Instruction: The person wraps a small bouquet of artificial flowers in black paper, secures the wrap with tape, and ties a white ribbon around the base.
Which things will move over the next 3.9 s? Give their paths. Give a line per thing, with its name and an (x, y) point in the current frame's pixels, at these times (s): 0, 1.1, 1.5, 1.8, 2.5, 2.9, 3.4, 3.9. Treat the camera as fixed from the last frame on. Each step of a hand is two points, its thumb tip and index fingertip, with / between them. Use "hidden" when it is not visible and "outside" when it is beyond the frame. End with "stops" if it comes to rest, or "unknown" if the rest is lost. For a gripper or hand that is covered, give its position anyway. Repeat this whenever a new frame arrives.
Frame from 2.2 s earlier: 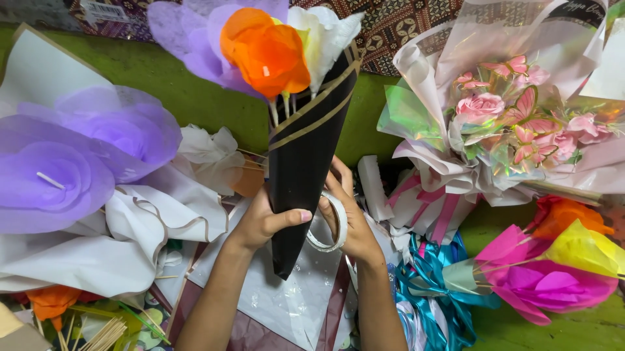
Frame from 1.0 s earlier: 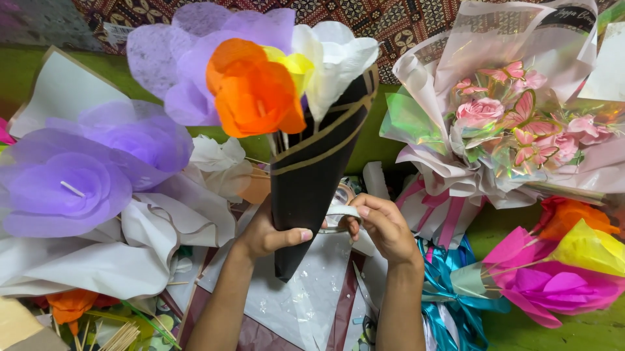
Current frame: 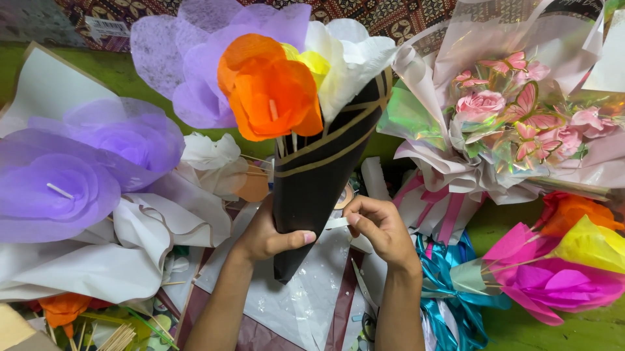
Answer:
flower bouquet in black paper cone: (312, 156) (318, 171) (312, 172) (274, 156) (265, 144) (278, 163) (283, 165) (277, 153)
roll of clear tape: (337, 222) hidden hidden (359, 191) (335, 215) (337, 220) (336, 219) (327, 224)
left hand: (316, 232)/(315, 208) (333, 225)/(328, 192) (335, 233)/(333, 208) (314, 217)/(306, 191) (311, 215)/(311, 195) (316, 227)/(309, 196) (315, 226)/(305, 207) (303, 220)/(303, 200)
right hand: (348, 215)/(343, 224) (351, 205)/(345, 201) (347, 199)/(341, 193) (366, 209)/(349, 208) (353, 227)/(331, 234) (353, 226)/(349, 246) (351, 227)/(344, 245) (346, 233)/(329, 245)

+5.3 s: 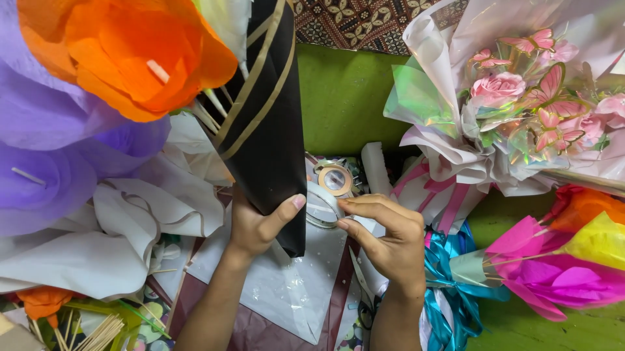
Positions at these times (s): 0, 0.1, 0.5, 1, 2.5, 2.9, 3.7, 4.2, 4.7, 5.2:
flower bouquet in black paper cone: (256, 117) (256, 117) (270, 123) (272, 115) (215, 114) (223, 119) (337, 153) (348, 176) (334, 176) (312, 181)
roll of clear tape: (320, 206) (320, 206) (322, 209) (319, 209) (308, 195) (314, 202) (376, 278) (356, 268) (336, 259) (315, 249)
left hand: (304, 194)/(297, 176) (304, 194)/(296, 178) (305, 194)/(299, 182) (300, 183)/(291, 172) (276, 173)/(271, 162) (280, 176)/(286, 170) (328, 218)/(287, 177) (310, 225)/(302, 181) (299, 242)/(265, 185) (281, 236)/(265, 227)
right hand: (339, 218)/(341, 206) (339, 218)/(342, 208) (347, 211)/(343, 208) (349, 197)/(342, 203) (342, 240)/(348, 249) (367, 276)/(370, 289) (372, 252)/(374, 254) (309, 229)/(332, 180) (314, 238)/(324, 184) (341, 270)/(351, 247)

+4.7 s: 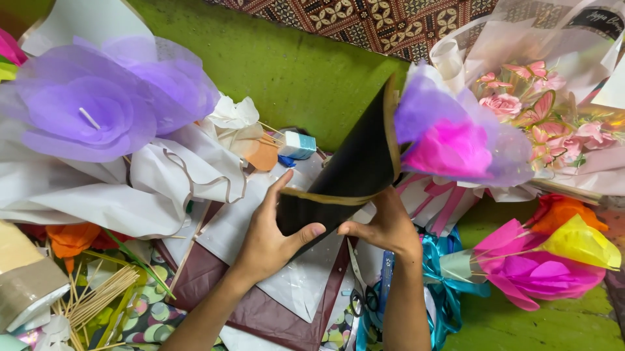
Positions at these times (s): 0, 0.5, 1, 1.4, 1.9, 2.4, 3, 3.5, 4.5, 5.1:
flower bouquet in black paper cone: (356, 171) (337, 173) (340, 186) (342, 186) (351, 198) (347, 215) (346, 192) (335, 195) (322, 195) (316, 197)
roll of clear tape: (354, 243) (334, 234) (342, 249) (315, 260) (319, 263) (314, 267) (318, 260) (329, 255) hidden hidden
left hand: (321, 226)/(290, 172) (302, 219)/(287, 210) (305, 237)/(293, 219) (301, 241)/(295, 224) (299, 246)/(291, 232) (304, 248)/(301, 237) (302, 244)/(315, 197) (305, 248)/(308, 199) (312, 231)/(301, 210) (317, 239)/(297, 205)
right hand: (332, 226)/(343, 179) (358, 255)/(368, 236) (357, 251)/(358, 249) (332, 219)/(334, 222) (326, 214)/(328, 211) (320, 214)/(327, 181) (326, 248)/(329, 246) (323, 251)/(334, 269) (330, 239)/(347, 261) (330, 240)/(332, 261)

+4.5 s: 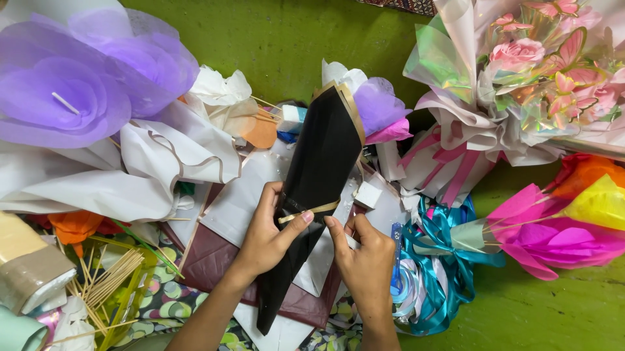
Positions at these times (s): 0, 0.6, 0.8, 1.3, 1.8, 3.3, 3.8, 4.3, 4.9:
flower bouquet in black paper cone: (318, 174) (313, 176) (321, 176) (341, 167) (333, 148) (323, 163) (305, 157) (298, 164) (309, 167)
roll of clear tape: hidden hidden hidden (337, 231) (335, 220) (298, 232) (313, 249) stops
black-handled scissors: hidden hidden hidden hidden (370, 256) (344, 226) (341, 229) (334, 226) hidden
left hand: (309, 213)/(297, 191) (316, 221)/(295, 185) (319, 221)/(297, 184) (320, 219)/(306, 175) (308, 208)/(291, 158) (291, 216)/(285, 167) (279, 208)/(274, 156) (284, 210)/(282, 164) (287, 227)/(288, 191)
right hand: (330, 220)/(349, 241) (330, 221)/(334, 242) (334, 219)/(337, 241) (347, 227)/(339, 231) (371, 281)/(381, 276) (360, 252)/(378, 225) (360, 242)/(366, 231) (342, 234)/(338, 219) (306, 254)/(324, 205)

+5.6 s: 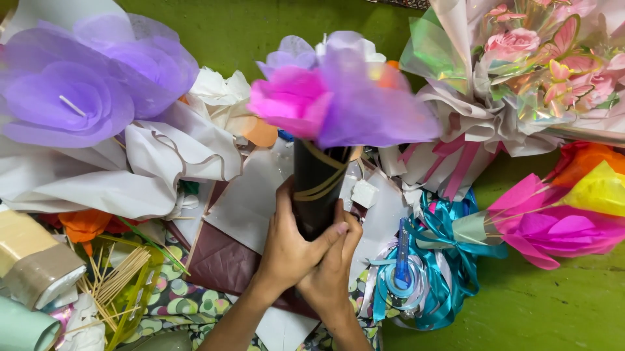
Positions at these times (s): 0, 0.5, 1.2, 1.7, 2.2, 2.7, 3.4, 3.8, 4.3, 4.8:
flower bouquet in black paper cone: (318, 171) (320, 184) (329, 196) (341, 187) (314, 183) (298, 194) (300, 210) (288, 208) (277, 212) (286, 222)
pale lilac-white satin ribbon: hidden hidden hidden hidden hidden (379, 260) (377, 265) (389, 277) (380, 254) (355, 240)
left hand: (341, 226)/(302, 174) (328, 227)/(313, 177) (323, 159)/(308, 143) (334, 174)/(302, 128) (318, 201)/(288, 168) (311, 218)/(282, 187) (312, 229)/(287, 199) (307, 227)/(280, 196) (299, 239)/(272, 201) (285, 241)/(287, 212)
right hand: (291, 246)/(347, 203) (291, 268)/(306, 238) (288, 271)/(306, 252) (289, 268)/(303, 245) (292, 274)/(301, 237) (349, 275)/(351, 262) (377, 268)/(375, 271) (422, 260)/(418, 256) (431, 222)/(442, 204) (300, 267)/(303, 238)

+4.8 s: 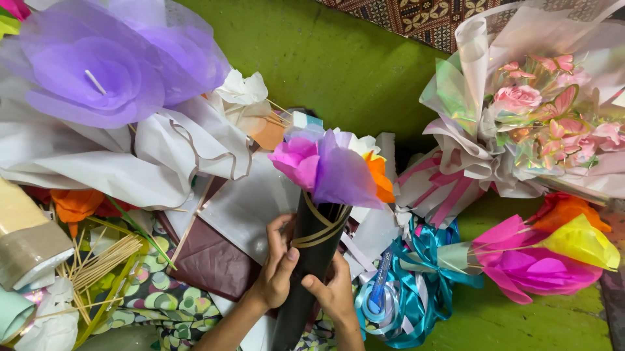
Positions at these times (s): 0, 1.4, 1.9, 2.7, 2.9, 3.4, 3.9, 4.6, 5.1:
flower bouquet in black paper cone: (317, 234) (394, 239) (339, 225) stops
pale lilac-white satin ribbon: (359, 257) (288, 237) (288, 250) (352, 257) (355, 252) (356, 252) (360, 249) (369, 235) (403, 215)
left hand: (295, 249)/(296, 220) (241, 227)/(253, 192) (260, 239)/(287, 240) (289, 210)/(303, 209) (292, 212)/(306, 207) (288, 208)/(301, 195) (283, 202)/(295, 196) (318, 207)/(325, 213) (396, 213)/(398, 205)
right hand: (305, 278)/(305, 248) (381, 274)/(379, 246) (337, 241)/(337, 235) (416, 250)/(415, 264) (432, 258)/(430, 244) (442, 253)/(473, 257) (468, 281)/(472, 289) (416, 225)/(410, 228) (376, 218)/(373, 214)

